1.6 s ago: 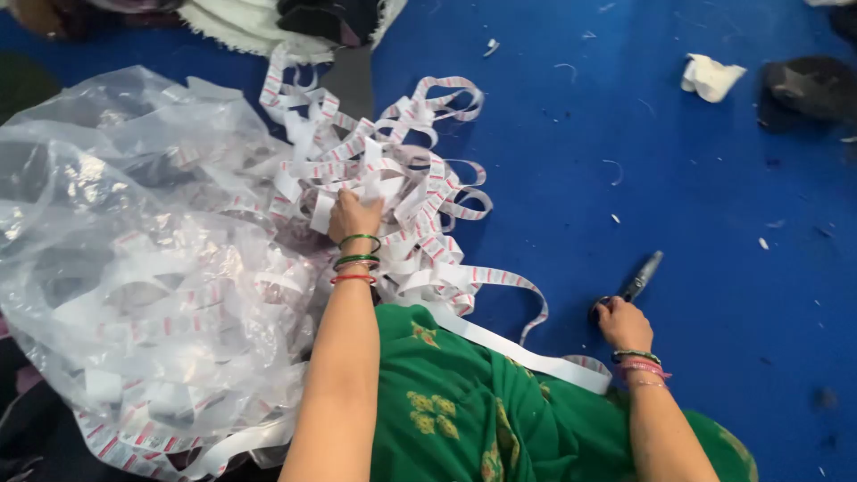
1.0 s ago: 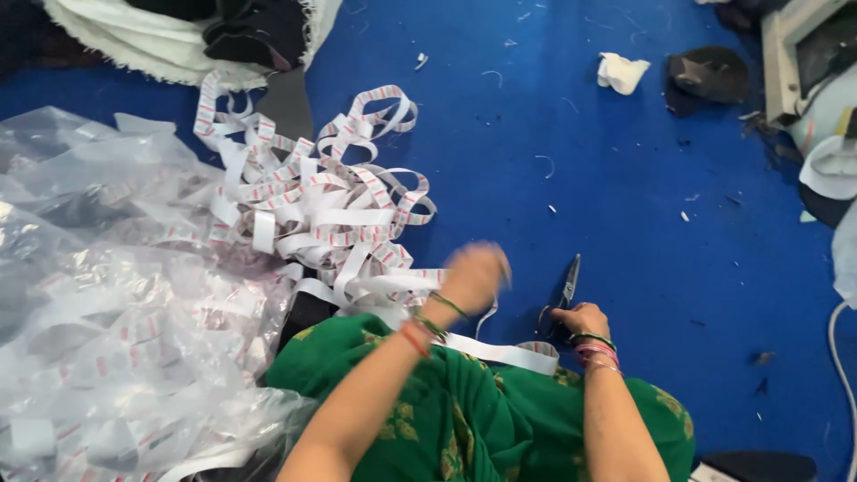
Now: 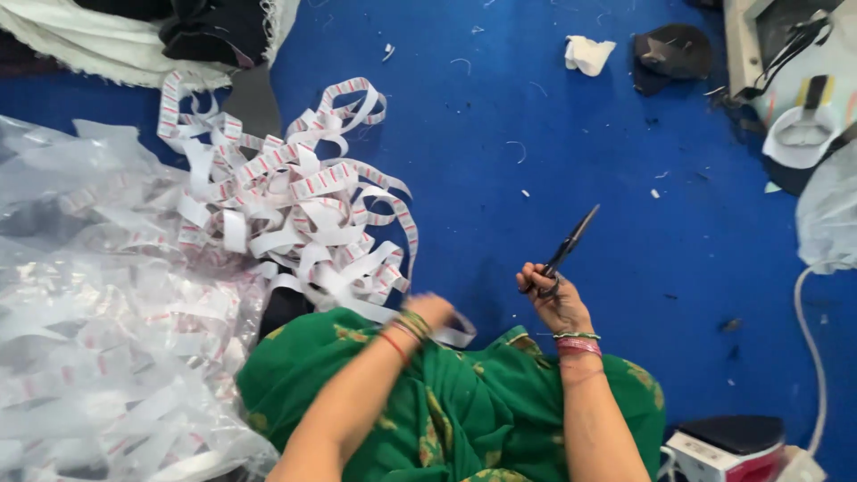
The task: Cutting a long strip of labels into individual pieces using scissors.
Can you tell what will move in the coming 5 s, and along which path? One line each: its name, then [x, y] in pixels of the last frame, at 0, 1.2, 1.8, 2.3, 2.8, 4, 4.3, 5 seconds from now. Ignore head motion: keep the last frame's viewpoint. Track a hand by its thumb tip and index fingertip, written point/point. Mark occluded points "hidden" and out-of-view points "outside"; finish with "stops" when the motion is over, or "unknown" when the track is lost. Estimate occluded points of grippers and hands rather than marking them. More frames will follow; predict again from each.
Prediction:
black-handled scissors: [558, 257] [546, 265] [536, 264] [477, 291] [481, 291] [475, 292] [480, 293] [502, 282]
long white strip of red-printed labels: [435, 325] [445, 269] [434, 247] [423, 238] stops
left hand: [438, 309]/[442, 307] [483, 277]/[476, 273] [468, 255]/[468, 250] [452, 241]/[455, 243] [460, 240]/[462, 239] [453, 244]/[453, 241] [460, 249]/[457, 247] [457, 250]/[458, 249]
right hand: [540, 273]/[540, 272] [519, 293]/[516, 296] [517, 287]/[512, 293] [478, 311]/[469, 327] [477, 320]/[481, 334] [473, 319]/[471, 333] [475, 320]/[480, 331] [509, 294]/[491, 312]

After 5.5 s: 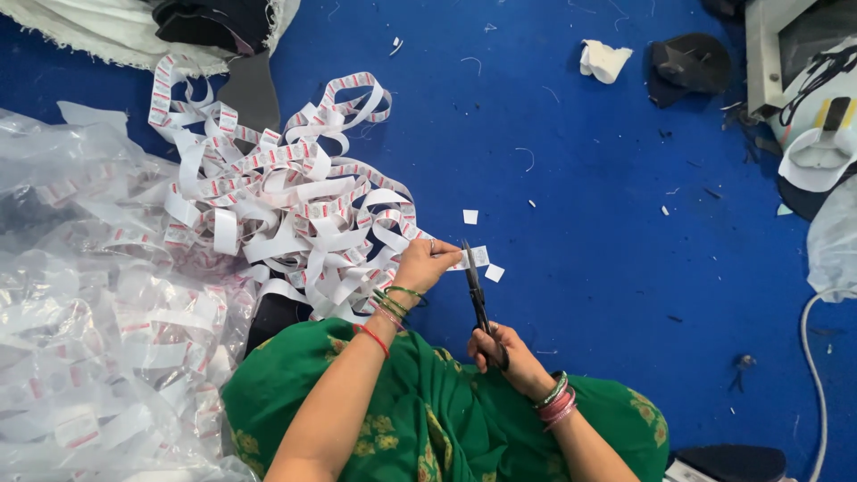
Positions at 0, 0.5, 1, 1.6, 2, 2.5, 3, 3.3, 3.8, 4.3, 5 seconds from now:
black-handled scissors: [478, 300] [547, 278] [478, 303] [544, 280] [478, 303] [487, 304] [507, 289] [477, 301] [508, 287] [485, 298] [509, 285]
long white strip of red-printed labels: [426, 246] [441, 282] [424, 247] [454, 297] [422, 242] [424, 247] [424, 245] [425, 245] [444, 282] [426, 245] [445, 279]
left hand: [459, 255]/[459, 252] [479, 292]/[474, 291] [457, 255]/[455, 254] [486, 304]/[482, 307] [452, 253]/[452, 252] [464, 266]/[464, 266] [455, 252]/[455, 252] [457, 253]/[457, 253] [482, 293]/[480, 294] [455, 250]/[456, 249] [480, 291]/[479, 293]
right hand: [476, 330]/[475, 347] [517, 303]/[513, 307] [479, 328]/[471, 345] [509, 309]/[509, 314] [487, 321]/[472, 342] [480, 328]/[481, 345] [513, 305]/[492, 322] [479, 326]/[470, 343] [493, 316]/[490, 327] [497, 315]/[477, 336] [494, 319]/[491, 329]

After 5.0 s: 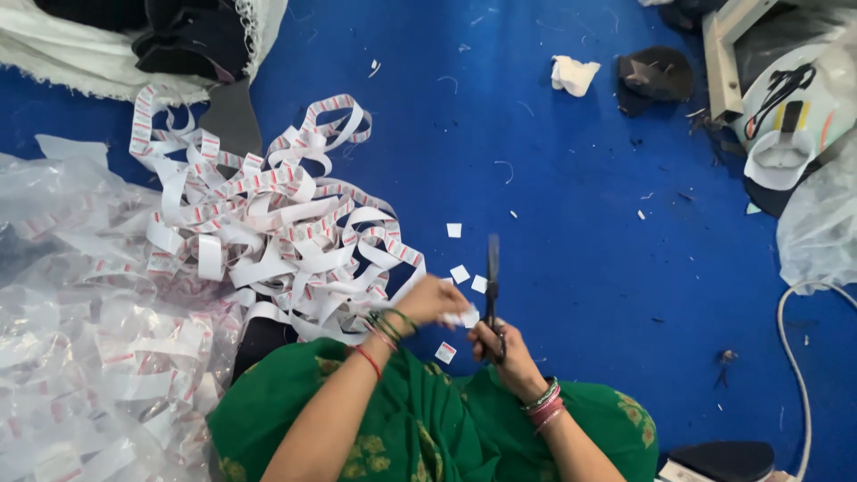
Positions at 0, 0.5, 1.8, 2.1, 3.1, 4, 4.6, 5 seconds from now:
black-handled scissors: [491, 295] [483, 305] [471, 309] [463, 313] [469, 312] [549, 285] [614, 291] [515, 298]
long white strip of red-printed labels: [428, 292] [403, 254] [407, 260] [405, 259] [403, 258] [447, 295] [329, 249] [397, 275]
left hand: [464, 302]/[463, 304] [437, 263]/[439, 261] [440, 265]/[439, 264] [442, 269]/[440, 268] [442, 263]/[442, 262] [438, 299]/[442, 297] [309, 252]/[322, 234] [416, 286]/[424, 275]
right hand: [479, 329]/[477, 339] [492, 319]/[473, 340] [482, 324]/[466, 347] [463, 342]/[463, 357] [477, 333]/[463, 354] [518, 310]/[518, 313] [580, 307]/[576, 310] [506, 336]/[520, 313]

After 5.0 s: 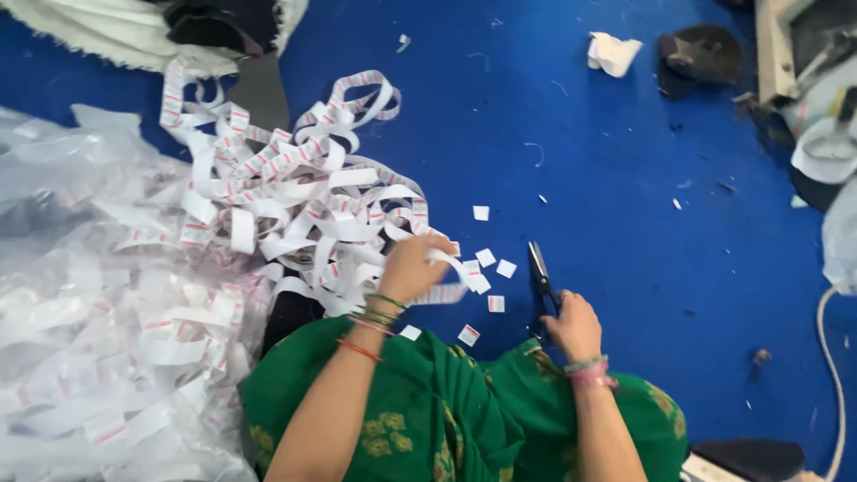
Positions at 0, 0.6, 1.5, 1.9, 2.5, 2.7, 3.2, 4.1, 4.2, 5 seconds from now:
black-handled scissors: [544, 284] [537, 288] [537, 288] [537, 288] [537, 286] [535, 289] [562, 258] [491, 306] [490, 303] [566, 277]
long white strip of red-printed labels: [428, 254] [408, 225] [482, 320] [455, 295] [450, 270] [445, 266] [462, 284] [446, 266] [446, 269] [475, 301]
left hand: [447, 266]/[456, 255] [354, 215]/[358, 205] [484, 283]/[483, 279] [445, 274]/[442, 263] [459, 253]/[464, 264] [459, 253]/[461, 254] [492, 275]/[497, 282] [466, 251]/[469, 251] [469, 254]/[472, 255] [470, 298]/[477, 294]
right hand: [532, 321]/[548, 299] [770, 335]/[739, 331] [495, 335]/[488, 318] [544, 309]/[540, 314] [525, 327]/[548, 319] [527, 315]/[537, 320] [546, 284]/[536, 284] [495, 334]/[484, 346] [490, 334]/[483, 346] [529, 310]/[535, 307]

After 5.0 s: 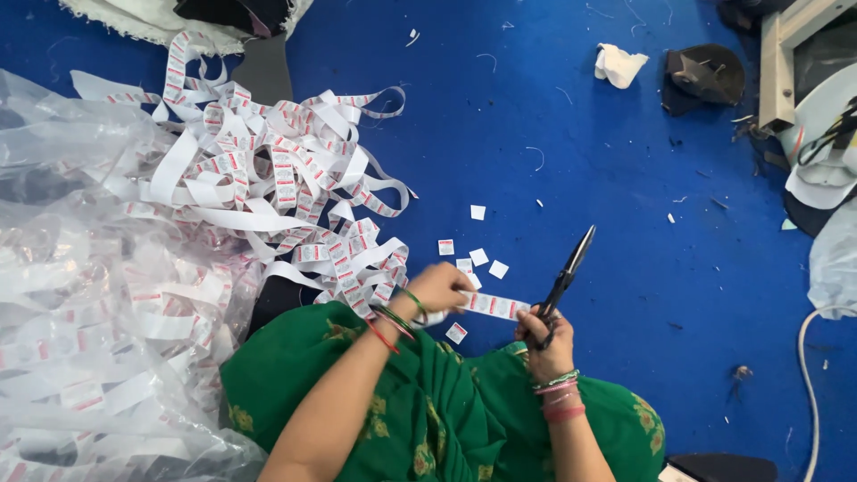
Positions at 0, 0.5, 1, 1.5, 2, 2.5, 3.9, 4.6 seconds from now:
black-handled scissors: [561, 284] [551, 280] [481, 314] [479, 311] [529, 295] [481, 310] stops
long white strip of red-printed labels: [469, 303] [475, 316] [435, 269] [433, 269] [460, 324] [436, 266] stops
left hand: [464, 299]/[471, 296] [495, 303]/[495, 296] [458, 254]/[457, 252] [461, 259]/[460, 257] [488, 311]/[487, 311] [458, 256]/[459, 255] stops
right hand: [523, 314]/[529, 312] [516, 316]/[518, 316] [487, 340]/[475, 352] [476, 342]/[474, 356] [504, 325]/[503, 329] [491, 329]/[471, 343] [476, 337]/[470, 352] [481, 333]/[468, 350]

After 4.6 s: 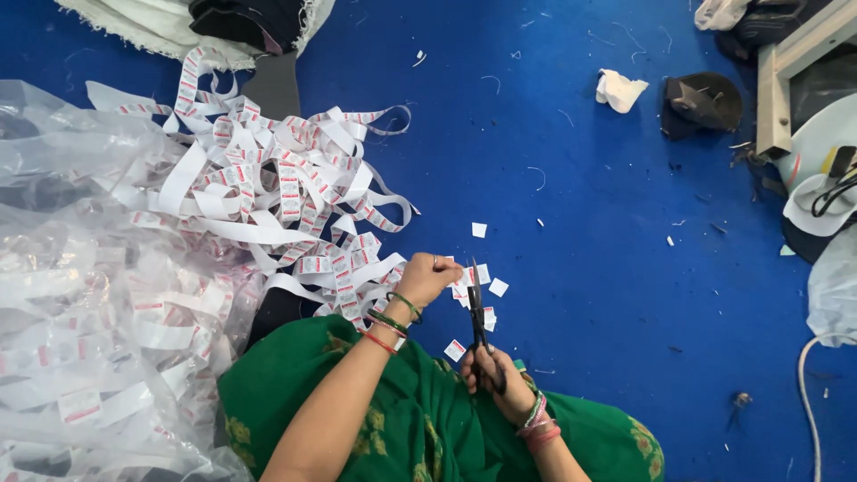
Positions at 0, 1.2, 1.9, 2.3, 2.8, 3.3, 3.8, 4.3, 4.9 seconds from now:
black-handled scissors: [478, 321] [484, 326] [519, 311] [502, 321] [473, 323] [477, 326] [522, 322] [475, 329] [478, 325]
long white strip of red-printed labels: [437, 278] [438, 278] [456, 339] [430, 277] [429, 282] [429, 279] [436, 281] stops
left hand: [461, 272]/[462, 272] [458, 267]/[458, 265] [480, 320]/[481, 318] [454, 269]/[456, 266] [454, 270]/[459, 272] [454, 274]/[460, 276] [463, 281]/[465, 282] [461, 275]/[463, 273] [464, 276]/[465, 273]
right hand: [481, 348]/[468, 364] [492, 348]/[471, 360] [496, 338]/[495, 347] [511, 336]/[486, 351] [475, 352]/[463, 364] [473, 358]/[472, 371] [527, 336]/[502, 346] [480, 354]/[463, 367] [479, 352]/[465, 367]

